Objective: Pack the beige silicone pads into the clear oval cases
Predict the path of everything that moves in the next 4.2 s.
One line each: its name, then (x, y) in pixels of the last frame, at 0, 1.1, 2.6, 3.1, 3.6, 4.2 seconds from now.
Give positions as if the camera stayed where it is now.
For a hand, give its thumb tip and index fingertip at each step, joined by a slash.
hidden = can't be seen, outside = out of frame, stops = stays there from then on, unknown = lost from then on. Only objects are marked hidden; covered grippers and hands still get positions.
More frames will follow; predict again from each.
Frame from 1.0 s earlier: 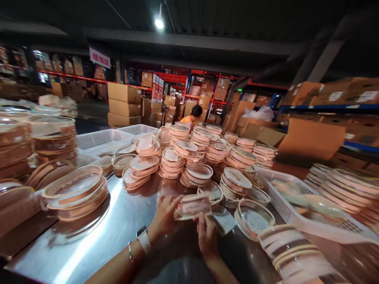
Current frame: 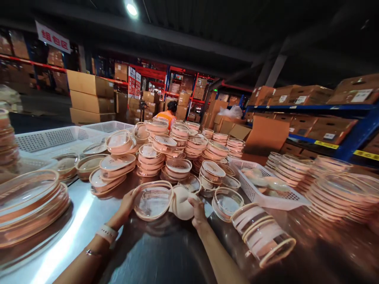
clear oval case: (153, 200) (138, 194) (138, 194) (141, 194) (153, 193) hidden
beige silicone pad pair: (182, 203) (154, 209) (157, 233) (260, 177) stops
yellow and white sachet: hidden (169, 228) (178, 227) stops
left hand: (141, 186)/(143, 188) (154, 198)/(156, 199) (153, 203)/(159, 207) (138, 189)/(127, 187) (144, 187)/(142, 185) (162, 208)/(162, 207)
right hand: (187, 196)/(187, 196) (174, 211)/(172, 195) (185, 194)/(183, 195) (238, 195)/(240, 190) (172, 202)/(174, 193) (219, 190)/(211, 187)

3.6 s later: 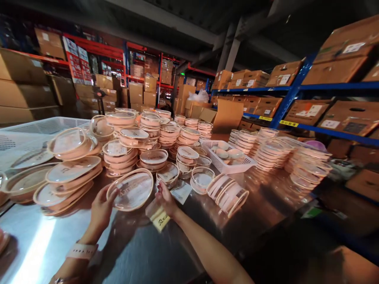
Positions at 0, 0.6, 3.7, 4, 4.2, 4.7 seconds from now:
clear oval case: (131, 190) outside hidden hidden hidden hidden
yellow and white sachet: (159, 216) (159, 216) hidden hidden hidden (153, 191)
clear oval case: hidden hidden (145, 193) (133, 183) (115, 178) (119, 183)
beige silicone pad pair: hidden hidden (138, 204) (124, 196) (103, 183) (114, 187)
left hand: (118, 188)/(116, 186) (143, 203)/(143, 201) (130, 200)/(136, 185) (130, 198)/(136, 188) (115, 192)/(107, 182) (95, 187)/(106, 183)
right hand: (153, 193)/(154, 184) (194, 171)/(188, 169) unknown

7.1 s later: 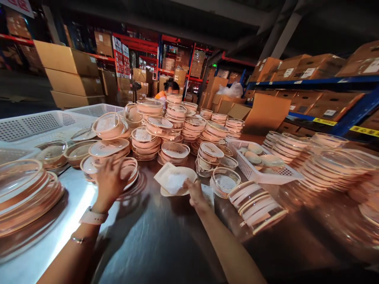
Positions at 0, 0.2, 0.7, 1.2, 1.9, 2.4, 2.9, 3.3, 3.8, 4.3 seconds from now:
beige silicone pad pair: (182, 181) (167, 199) (165, 197) (165, 197) (165, 197) (165, 197) (165, 197) (165, 197) (165, 197) (163, 200)
yellow and white sachet: (171, 178) (165, 205) (157, 195) (157, 205) (164, 204) (157, 210) (157, 209) (157, 204) (169, 184) (196, 171)
left hand: (131, 172)/(126, 160) (158, 207)/(171, 187) (158, 203)/(160, 175) (164, 216)/(165, 179) (163, 219)/(172, 185) (163, 223)/(174, 196) (161, 193)/(160, 192) (160, 190)/(157, 186) (151, 183)/(153, 181) (151, 189)/(157, 184)
right hand: (182, 178)/(181, 180) (167, 191)/(168, 191) (173, 188)/(169, 177) (162, 205)/(162, 207) (168, 206)/(166, 209) (157, 217)/(157, 214) (167, 187)/(168, 192) (167, 194)/(168, 198) (187, 176)/(184, 176) (170, 196)/(167, 187)

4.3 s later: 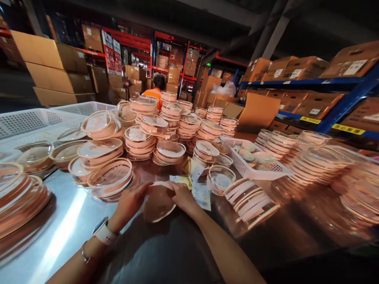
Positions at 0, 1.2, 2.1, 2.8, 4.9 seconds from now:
clear oval case: (110, 178) (110, 178) (110, 178) (110, 178) (164, 178)
beige silicone pad pair: (159, 201) (158, 203) (163, 196) (164, 190) (167, 175)
right hand: (167, 196)/(163, 187) (173, 184)/(166, 193) (178, 188)/(184, 205) (175, 185)/(181, 200) (170, 187)/(170, 192)

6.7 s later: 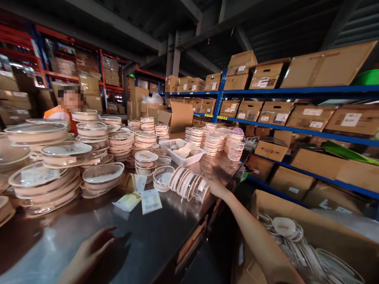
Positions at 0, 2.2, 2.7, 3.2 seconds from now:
clear oval case: (201, 189) (206, 173) (207, 169) (207, 169)
row of packed oval cases: (185, 183) (184, 176) (186, 173) (189, 173)
right hand: (210, 182)/(199, 176) (197, 185)/(199, 175) (174, 188)/(168, 183) (153, 207)/(147, 201)

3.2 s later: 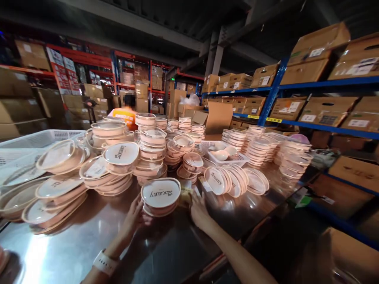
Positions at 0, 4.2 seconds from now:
clear oval case: (160, 196) (51, 241)
right hand: (187, 205)/(182, 198) (156, 195)/(145, 205)

